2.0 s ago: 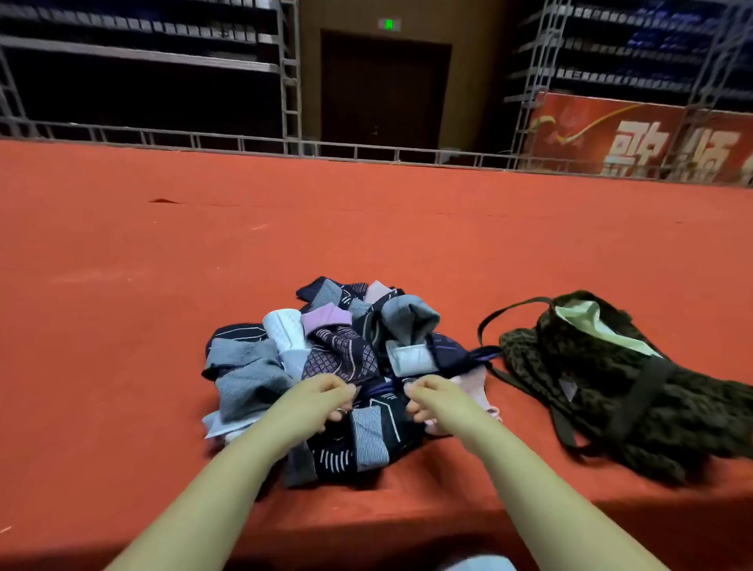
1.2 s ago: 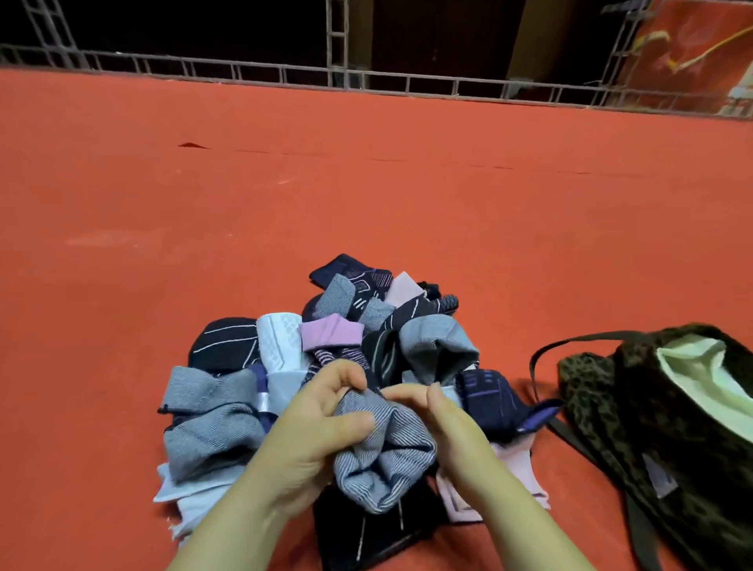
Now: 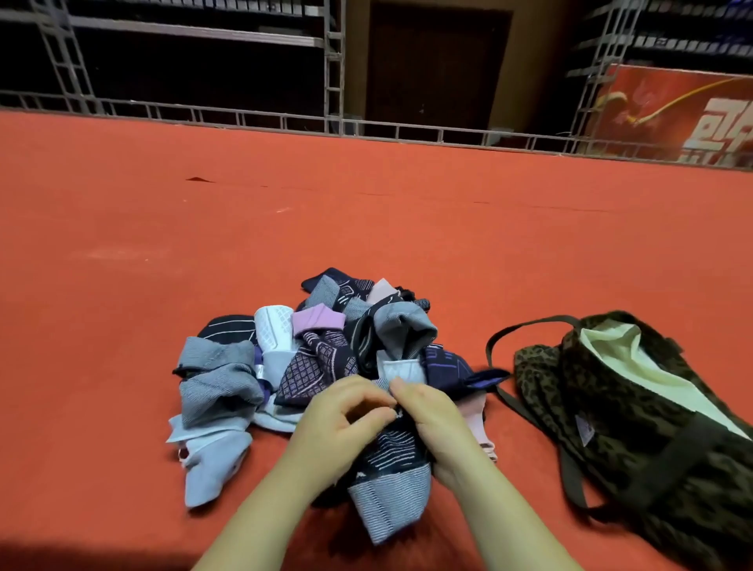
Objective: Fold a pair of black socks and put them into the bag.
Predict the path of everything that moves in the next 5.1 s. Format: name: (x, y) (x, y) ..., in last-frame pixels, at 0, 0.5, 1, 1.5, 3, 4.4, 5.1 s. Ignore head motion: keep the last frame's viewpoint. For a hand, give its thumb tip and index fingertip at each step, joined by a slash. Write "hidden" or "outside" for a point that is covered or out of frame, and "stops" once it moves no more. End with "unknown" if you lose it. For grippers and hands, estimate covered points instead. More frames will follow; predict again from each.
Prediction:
black sock with white lines and grey lining: (391, 473) (388, 475) (390, 471) (391, 450) (403, 442) (383, 479) (392, 497)
left hand: (395, 414)/(398, 414) (360, 400)/(356, 409) (344, 387)/(341, 395) (329, 392)/(344, 394) (406, 484)/(395, 478) (374, 420)/(363, 417) (358, 394)/(365, 408)
right hand: (380, 377)/(373, 398) (379, 391)/(376, 413) (390, 416)/(398, 426) (409, 397)/(409, 414) (424, 392)/(439, 396) (408, 371)/(357, 411) (373, 410)/(373, 399)

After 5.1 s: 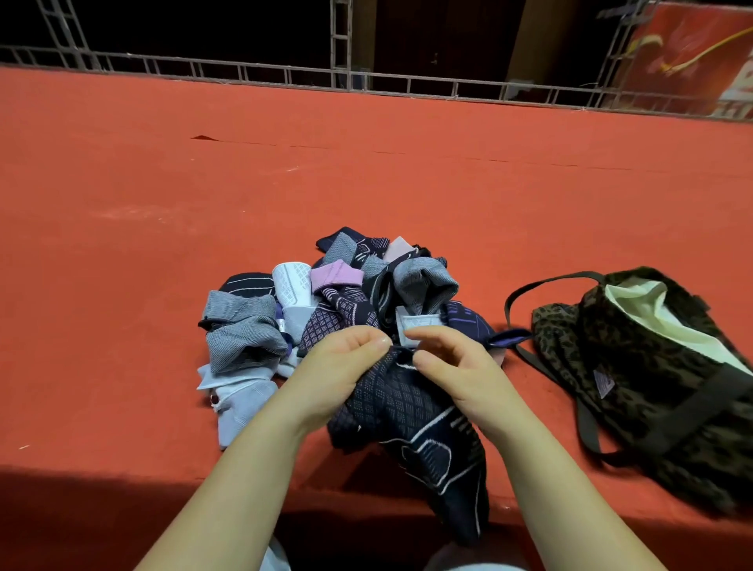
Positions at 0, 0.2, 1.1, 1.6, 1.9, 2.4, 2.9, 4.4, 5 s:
black sock with white lines and grey lining: (424, 436) (423, 434) (389, 413) (384, 435) (428, 409) (420, 402) (419, 344) (422, 457) (390, 428)
left hand: (387, 342)/(395, 354) (398, 339)/(398, 354) (392, 322)/(398, 329) (404, 315)/(407, 317) (394, 339)/(389, 282) (397, 356)/(413, 346) (406, 320)/(397, 292) (404, 421)/(392, 420) (368, 440)/(355, 424)
right hand: (402, 357)/(402, 346) (399, 355)/(401, 363) (436, 320)/(434, 332) (435, 333)/(445, 334) (431, 302)/(447, 307) (447, 338)/(447, 327) (468, 300)/(469, 317) (435, 413)/(432, 402) (415, 444)/(428, 426)

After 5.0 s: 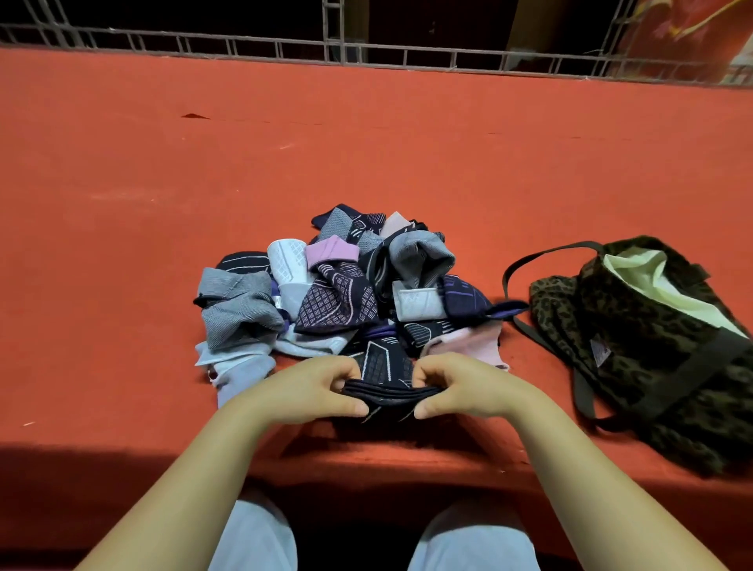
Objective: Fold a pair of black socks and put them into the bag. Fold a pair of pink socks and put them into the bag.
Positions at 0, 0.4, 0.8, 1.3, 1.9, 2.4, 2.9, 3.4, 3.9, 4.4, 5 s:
black sock with white lines and grey lining: (388, 400) (383, 421) (386, 418) (533, 340) (665, 297) (616, 316) (625, 313) (634, 314) (628, 311) (651, 301) (651, 301)
left hand: (367, 412)/(353, 396) (361, 413)/(335, 426) (372, 403)/(350, 402) (531, 311)/(502, 310) (690, 268)/(647, 282) (612, 290)/(585, 273) (625, 291)/(606, 282) (627, 293)/(601, 305) (635, 276)/(623, 285) (539, 306)/(545, 309) (457, 359)/(445, 334)
right hand: (414, 415)/(426, 397) (395, 407)/(405, 397) (402, 403)/(416, 404) (572, 309)/(584, 303) (699, 274)/(692, 289) (643, 285)/(646, 314) (656, 287)/(664, 315) (649, 321)/(630, 312) (641, 290)/(633, 311) (581, 295)/(570, 297) (477, 354)/(479, 342)

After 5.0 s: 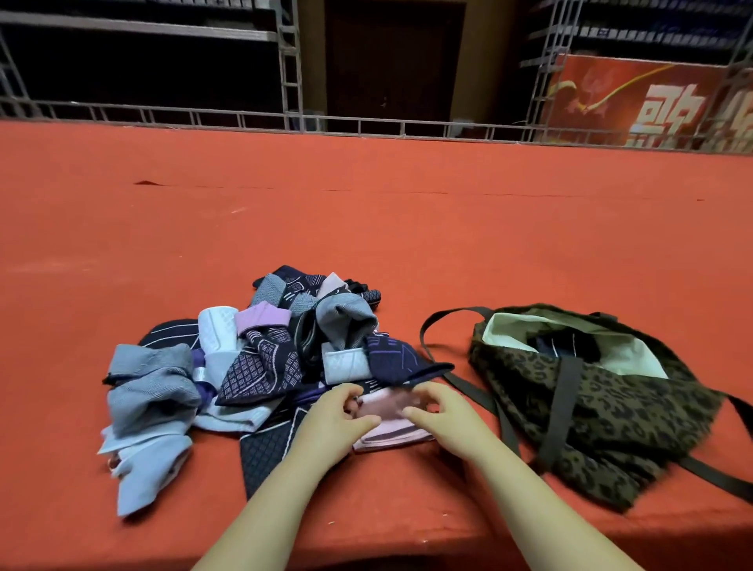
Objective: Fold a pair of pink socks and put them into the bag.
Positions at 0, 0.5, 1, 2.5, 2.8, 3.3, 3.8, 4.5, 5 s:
pink sock: (391, 419) (401, 423) (412, 459) (524, 391) (589, 356) (591, 364) (581, 375) (554, 368) (578, 358)
left hand: (380, 420)/(369, 394) (381, 370)/(387, 378) (399, 454)/(389, 424) (518, 369)/(509, 344) (580, 345)/(565, 320) (592, 328)/(580, 356) (584, 338)/(569, 364) (565, 338)/(558, 371) (499, 361)/(506, 368)
right hand: (400, 413)/(404, 400) (429, 400)/(420, 387) (434, 424)/(436, 432) (550, 398)/(566, 360) (629, 347)/(614, 344) (614, 346)/(608, 357) (608, 350)/(610, 365) (562, 326)/(548, 353) (531, 342)/(532, 356)

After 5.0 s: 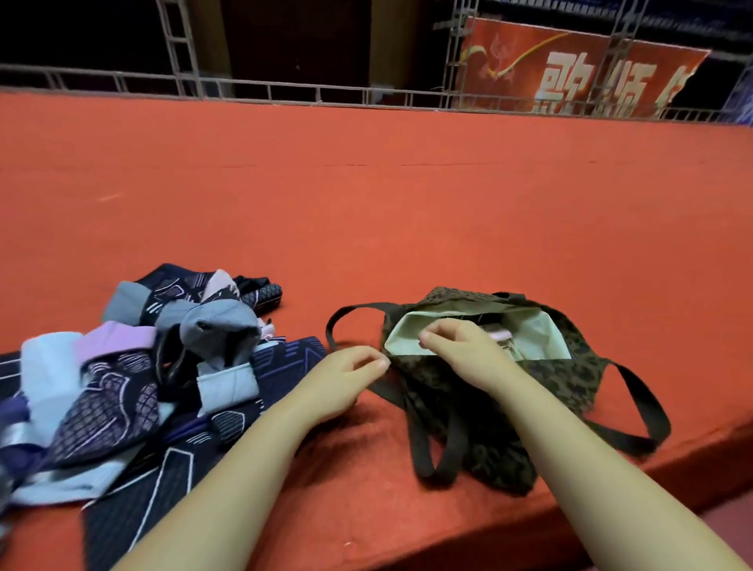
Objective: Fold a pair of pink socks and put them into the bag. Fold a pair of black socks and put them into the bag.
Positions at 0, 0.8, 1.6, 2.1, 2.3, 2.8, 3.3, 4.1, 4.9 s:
black sock with white lines: (147, 500) (186, 484) (138, 387) (185, 529) outside (225, 546) (193, 549) (201, 531) (193, 495)
left hand: (386, 363)/(394, 370) outside/(169, 495) (63, 291)/(52, 315) (124, 503)/(96, 532) outside (161, 532)/(147, 521) (173, 482)/(165, 492) (156, 516)/(114, 562) (157, 524)/(137, 496)
right hand: (420, 336)/(422, 350) (195, 504)/(199, 483) (158, 294)/(153, 305) (202, 474)/(203, 490) (218, 544)/(223, 559) (256, 492)/(271, 503) (199, 547)/(213, 496) (223, 478)/(230, 500) (224, 490)/(233, 472)

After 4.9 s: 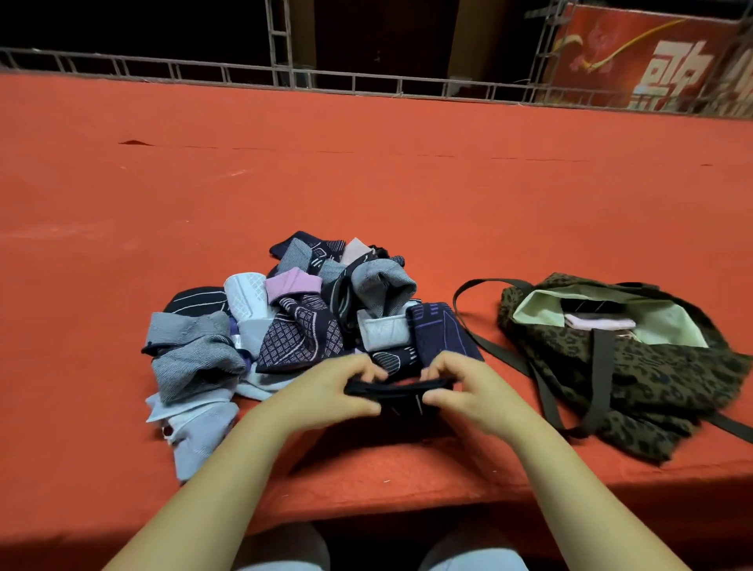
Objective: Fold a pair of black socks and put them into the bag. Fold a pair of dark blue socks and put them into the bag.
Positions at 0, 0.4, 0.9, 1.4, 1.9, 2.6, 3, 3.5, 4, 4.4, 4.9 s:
black sock with white lines: (400, 398) (389, 453) (397, 442) (512, 353) (621, 312) (603, 352) (606, 343) (635, 340) stops
dark blue sock: (442, 333) (442, 333) (442, 333) (442, 333) (442, 333) (442, 333) (442, 333) (442, 333) (443, 345) (446, 366) (435, 390)
left hand: (381, 411)/(366, 389) (365, 440)/(359, 436) (379, 415)/(364, 416) (507, 333)/(503, 331) (621, 295)/(609, 290) (589, 332)/(579, 328) (589, 327)/(574, 323) (532, 310)/(527, 314) (415, 343)/(410, 338) (425, 345)/(415, 345) (430, 352)/(422, 349)
right hand: (423, 399)/(431, 386) (412, 441)/(411, 423) (422, 426)/(432, 432) (543, 337)/(549, 329) (653, 297)/(657, 303) (627, 337)/(638, 348) (633, 322)/(652, 340) (561, 301)/(570, 307) (448, 319)/(458, 319) (469, 344)/(477, 330) (461, 375)/(462, 342)

